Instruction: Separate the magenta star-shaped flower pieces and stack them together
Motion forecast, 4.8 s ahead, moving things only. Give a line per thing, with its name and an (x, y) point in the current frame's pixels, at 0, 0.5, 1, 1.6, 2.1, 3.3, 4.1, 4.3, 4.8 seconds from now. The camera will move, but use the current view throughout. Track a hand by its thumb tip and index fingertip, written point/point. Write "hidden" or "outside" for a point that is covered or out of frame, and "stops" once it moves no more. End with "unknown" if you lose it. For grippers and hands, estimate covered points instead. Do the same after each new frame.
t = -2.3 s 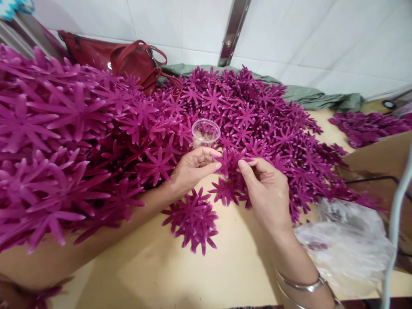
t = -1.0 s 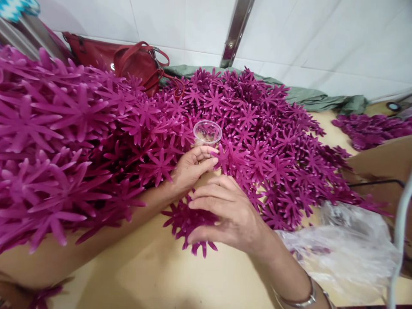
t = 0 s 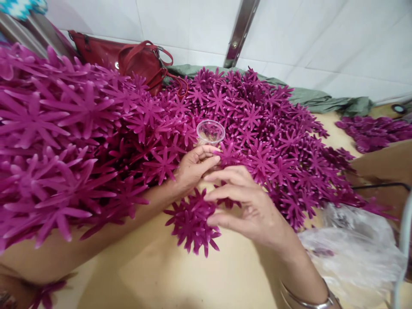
small bunch of magenta flower pieces: (229, 155) (233, 164) (231, 161) (234, 164) (229, 159) (234, 165) (233, 167) (232, 166) (234, 163)
left hand: (224, 158)/(218, 153) (232, 171)/(227, 161) (226, 161)/(220, 157) (232, 168)/(225, 162) (226, 158)/(218, 154) (233, 168)/(228, 163) (233, 166)/(224, 169) (229, 161)/(221, 165) (230, 161)/(222, 166)
right hand: (205, 216)/(207, 204) (237, 168)/(238, 172) (253, 161)/(256, 164) (230, 170)/(244, 163) (229, 184)/(223, 180) (233, 169)/(233, 174) (234, 169)/(232, 171) (241, 165)/(239, 168) (248, 162)/(248, 168)

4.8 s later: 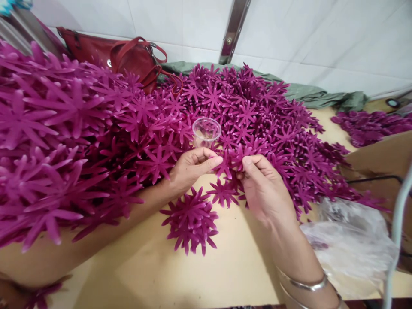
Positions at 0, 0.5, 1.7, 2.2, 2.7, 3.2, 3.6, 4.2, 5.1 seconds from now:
small bunch of magenta flower pieces: (230, 160) (227, 158) (225, 158) (231, 162) (231, 167) (228, 160) (226, 163) (220, 161) (221, 158)
left hand: (225, 158)/(218, 164) (224, 156)/(216, 161) (220, 152)/(212, 151) (228, 165)/(218, 154) (228, 170)/(226, 171) (224, 159)/(221, 164) (224, 161)/(231, 162) (230, 168)/(221, 161) (224, 159)/(220, 152)
right hand: (243, 159)/(244, 165) (231, 165)/(238, 150) (231, 164)/(235, 180) (223, 171)/(243, 183) (220, 176)/(234, 184) (261, 155)/(259, 166) (239, 175)/(234, 176) (226, 171)/(233, 162) (262, 149)/(252, 151)

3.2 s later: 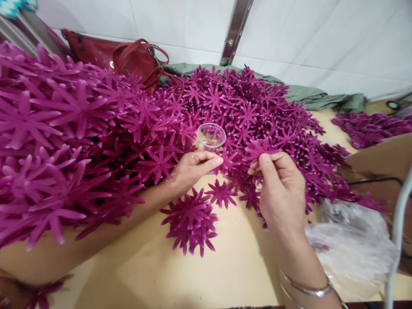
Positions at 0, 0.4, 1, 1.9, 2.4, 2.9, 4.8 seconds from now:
small bunch of magenta flower pieces: (229, 160) (227, 164) (221, 162) (222, 159) (218, 160) (217, 159) hidden
stack of magenta flower pieces: (191, 221) (191, 221) (191, 221) (191, 221) (191, 221) (191, 221) (163, 203)
left hand: (225, 160)/(222, 165) (225, 161)/(232, 163) (231, 169)/(222, 161) (225, 159)/(221, 153) (221, 162)/(219, 153) (220, 160)/(220, 152) (258, 228)/(297, 240)
right hand: (261, 156)/(260, 167) (240, 176)/(235, 176) (227, 172)/(234, 163) (263, 150)/(253, 152) (232, 179)/(230, 173) (243, 170)/(247, 166) (178, 212)/(172, 190)

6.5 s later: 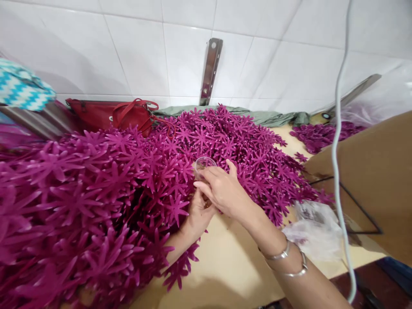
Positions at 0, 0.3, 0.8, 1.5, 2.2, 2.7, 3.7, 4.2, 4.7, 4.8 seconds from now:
small clump of magenta flower pieces: hidden hidden hidden (216, 186) (228, 192) (228, 193) (228, 193) (227, 191) (229, 188) (230, 192)
left hand: (226, 202)/(214, 186) (221, 197)/(213, 179) (217, 190)/(210, 180) (202, 178)/(205, 172) (225, 198)/(218, 183) (228, 199)/(218, 190) (224, 196)/(217, 188) (219, 191)/(213, 177) (204, 189)/(209, 208) (206, 193)/(214, 213)
right hand: (195, 182)/(197, 178) (186, 176)/(194, 171) (182, 179)/(193, 180) (205, 219)/(208, 188) (228, 201)/(233, 188) (230, 199)/(229, 201) (241, 195)/(244, 194) (235, 197)/(235, 197) (225, 207)/(225, 203) (235, 197)/(237, 190)

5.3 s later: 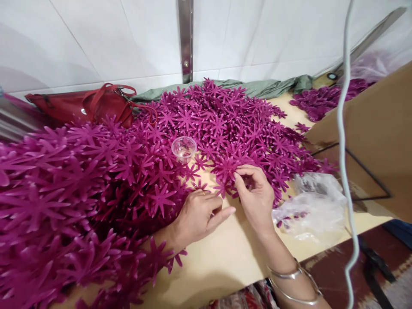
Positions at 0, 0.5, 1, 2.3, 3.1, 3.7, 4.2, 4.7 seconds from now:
small clump of magenta flower pieces: (227, 173) (217, 175) hidden hidden hidden hidden hidden hidden
left hand: (231, 208)/(217, 217) (202, 176)/(199, 167) (201, 178)/(202, 164) outside/(78, 5) outside (281, 109)/(289, 113) (317, 283)/(313, 280) (211, 198)/(212, 181)
right hand: (236, 174)/(236, 174) (229, 184)/(222, 182) (206, 201)/(198, 200) (171, 246)/(169, 210) (128, 218)/(120, 205) outside (257, 168)/(241, 162) (228, 205)/(214, 198)

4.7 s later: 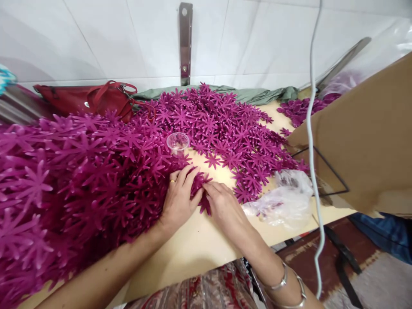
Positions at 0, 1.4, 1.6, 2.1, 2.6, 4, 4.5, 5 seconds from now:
loose cluster of magenta flower pieces: (201, 189) (195, 186) (196, 188) (192, 185) (193, 180) (199, 181) (199, 181) (177, 179)
right hand: (214, 194)/(202, 188) (206, 175)/(205, 176) (210, 174)/(207, 174) (200, 191)/(197, 178) (200, 189)/(198, 191) unknown

